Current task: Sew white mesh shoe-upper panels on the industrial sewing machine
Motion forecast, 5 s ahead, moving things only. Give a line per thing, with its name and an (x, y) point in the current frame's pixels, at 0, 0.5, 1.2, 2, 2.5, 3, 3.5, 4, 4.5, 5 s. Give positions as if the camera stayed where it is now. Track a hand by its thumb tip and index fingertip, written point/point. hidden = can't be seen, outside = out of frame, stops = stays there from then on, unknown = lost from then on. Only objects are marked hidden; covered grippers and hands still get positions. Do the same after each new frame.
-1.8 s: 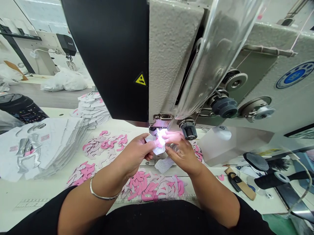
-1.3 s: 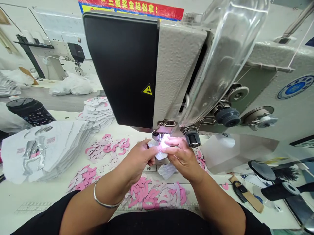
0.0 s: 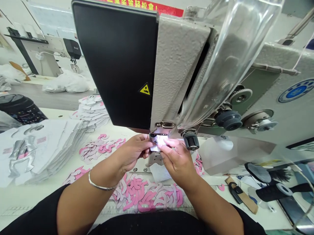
white mesh shoe-upper panel: (161, 146) (160, 158) (160, 167) (177, 154) stops
left hand: (156, 143)/(153, 146) (156, 136)/(149, 145) (148, 164)/(143, 169) (150, 141)/(147, 144) (120, 177)/(120, 171) (123, 173)/(125, 171) (147, 184)/(147, 183) (144, 182)/(147, 185) (146, 183)/(148, 184) (147, 183)/(148, 185)
right hand: (164, 153)/(158, 146) (167, 154)/(160, 147) (166, 152)/(163, 146) (159, 172)/(153, 173) (175, 170)/(171, 168) (166, 180)/(162, 180) (154, 184)/(155, 184) (154, 185)/(155, 185) (154, 183)/(155, 185) (156, 183)/(153, 184)

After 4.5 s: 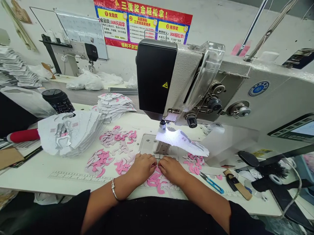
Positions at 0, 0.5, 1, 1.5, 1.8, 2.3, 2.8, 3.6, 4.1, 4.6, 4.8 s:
white mesh shoe-upper panel: (181, 140) (181, 140) (181, 140) (181, 140) (174, 138) (168, 143) (169, 141) (167, 141) (169, 140) stops
curved pink trim piece: hidden hidden (160, 160) (158, 152) (162, 134) (164, 137) (164, 137) (164, 135) (167, 134) stops
left hand: (153, 165)/(154, 167) (154, 165)/(155, 167) (157, 159)/(154, 161) (157, 146)/(153, 149) (162, 130)/(159, 132) (163, 133)/(159, 135) (164, 134)/(159, 137) (166, 133)/(161, 131) (168, 132)/(164, 129) stops
right hand: (160, 167)/(160, 168) (162, 166)/(159, 167) (164, 158)/(164, 166) (162, 153)/(162, 159) (171, 147)/(171, 137) (175, 146)/(169, 140) (174, 144)/(166, 139) (178, 143)/(167, 140) (177, 142)/(169, 139) (176, 140)/(170, 138) (176, 139)/(170, 136)

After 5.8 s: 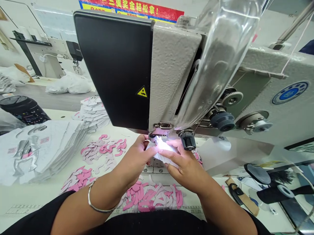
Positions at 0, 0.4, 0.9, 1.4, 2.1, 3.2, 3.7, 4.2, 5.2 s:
white mesh shoe-upper panel: (165, 151) (163, 151) (165, 149) (164, 148) (156, 164) (169, 170) (172, 159) (172, 159) (158, 162)
curved pink trim piece: hidden hidden hidden hidden hidden (138, 150) (144, 144) (144, 144) hidden
small pink trim piece: hidden hidden hidden hidden hidden hidden hidden (98, 144) (153, 150)
left hand: (159, 146)/(155, 142) (158, 146)/(155, 142) (155, 145)/(150, 146) (154, 144)/(152, 144) (132, 142)/(139, 147) (140, 152)/(140, 138) unknown
right hand: (170, 162)/(158, 151) (169, 163)/(158, 150) (163, 159)/(159, 147) (168, 157)/(162, 147) (168, 168)/(156, 166) (180, 181)/(167, 181) (195, 175)/(192, 167) (195, 174)/(190, 171) (167, 157)/(158, 152)

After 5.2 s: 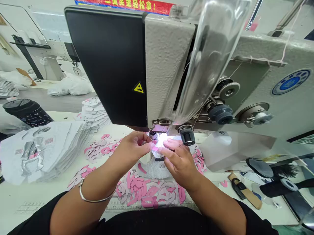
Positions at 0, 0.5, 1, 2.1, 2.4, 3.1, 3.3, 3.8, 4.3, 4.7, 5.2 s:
small pink trim piece: hidden hidden hidden hidden hidden hidden (96, 153) (110, 143) (151, 145) (154, 147) (156, 149)
left hand: (154, 143)/(151, 145) (154, 146)/(152, 148) (155, 147)/(152, 148) (99, 168)/(96, 169) (103, 168)/(100, 169) (96, 161)/(96, 160) (96, 161)/(94, 161) (108, 147)/(106, 145) (150, 148)/(148, 141) (153, 146)/(149, 148) (154, 147)/(152, 151)
right hand: (168, 154)/(159, 149) (168, 155)/(158, 154) (170, 155)/(163, 153) (167, 157)/(163, 154) (167, 157)/(162, 155) (168, 158)/(163, 155) (167, 157)/(162, 154) (168, 155)/(163, 155) (169, 155)/(163, 154) (169, 156)/(162, 154) (170, 156)/(160, 153)

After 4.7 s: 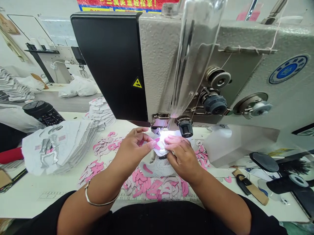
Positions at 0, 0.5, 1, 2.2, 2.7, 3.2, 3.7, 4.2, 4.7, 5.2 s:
white mesh shoe-upper panel: (161, 155) (161, 157) (160, 156) (160, 162) (163, 149) (165, 148) (165, 149) (166, 149) (166, 148) (163, 152)
curved pink trim piece: hidden hidden hidden (142, 152) (145, 150) (148, 152) (149, 153) (150, 152) (148, 149) hidden
left hand: (155, 141)/(152, 143) (156, 142)/(154, 146) (155, 141)/(153, 145) (159, 143)/(156, 139) (162, 138)/(160, 137) (162, 138)/(158, 137) (164, 139)/(161, 136) (163, 139)/(161, 136) (160, 138)/(158, 136) (153, 132)/(151, 129)
right hand: (171, 150)/(164, 148) (171, 150)/(161, 147) (171, 149)/(160, 146) (172, 147)/(162, 148) (174, 145)/(163, 141) (175, 143)/(165, 144) stops

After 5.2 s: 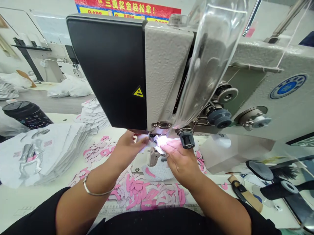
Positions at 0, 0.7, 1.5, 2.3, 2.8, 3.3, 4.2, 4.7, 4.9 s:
left hand: (150, 139)/(149, 135) (155, 153)/(159, 149) (154, 153)/(159, 148) (149, 151)/(155, 151) (153, 149)/(152, 147) (148, 151)/(153, 152) (153, 148)/(156, 146) (154, 151)/(158, 147) (155, 152)/(159, 148)

